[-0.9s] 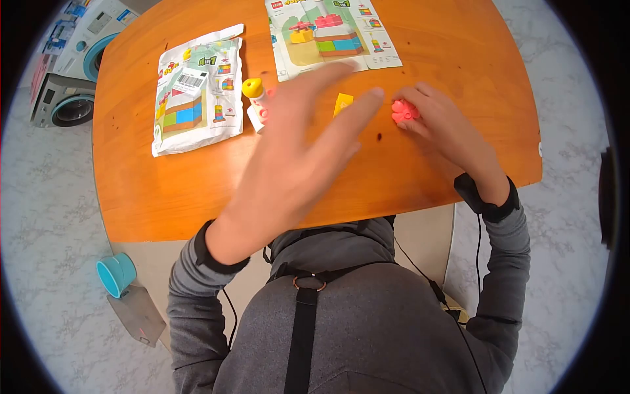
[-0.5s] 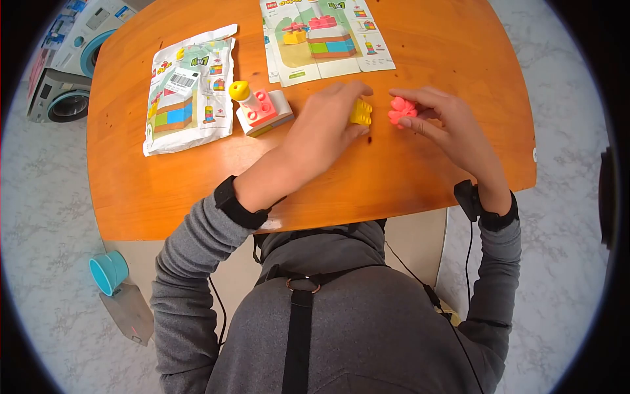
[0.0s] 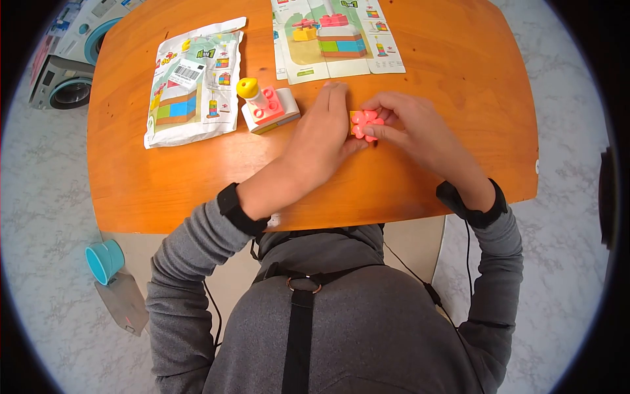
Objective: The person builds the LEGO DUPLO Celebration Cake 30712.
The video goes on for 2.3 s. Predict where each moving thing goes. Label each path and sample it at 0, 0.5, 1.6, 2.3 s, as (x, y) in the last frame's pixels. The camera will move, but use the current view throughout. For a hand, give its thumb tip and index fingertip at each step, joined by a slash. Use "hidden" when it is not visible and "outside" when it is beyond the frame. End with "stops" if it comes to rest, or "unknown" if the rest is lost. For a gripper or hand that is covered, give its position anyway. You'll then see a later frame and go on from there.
pink flower DUPLO piece: (367, 125) (371, 113) (363, 118) (364, 116)
left hand: (360, 139)/(352, 93) (320, 187)/(317, 145) (250, 256)/(249, 253) (268, 281)/(276, 271)
right hand: (370, 123)/(372, 113) (372, 110)/(367, 98) (371, 117)/(377, 110) (395, 123)/(392, 100)

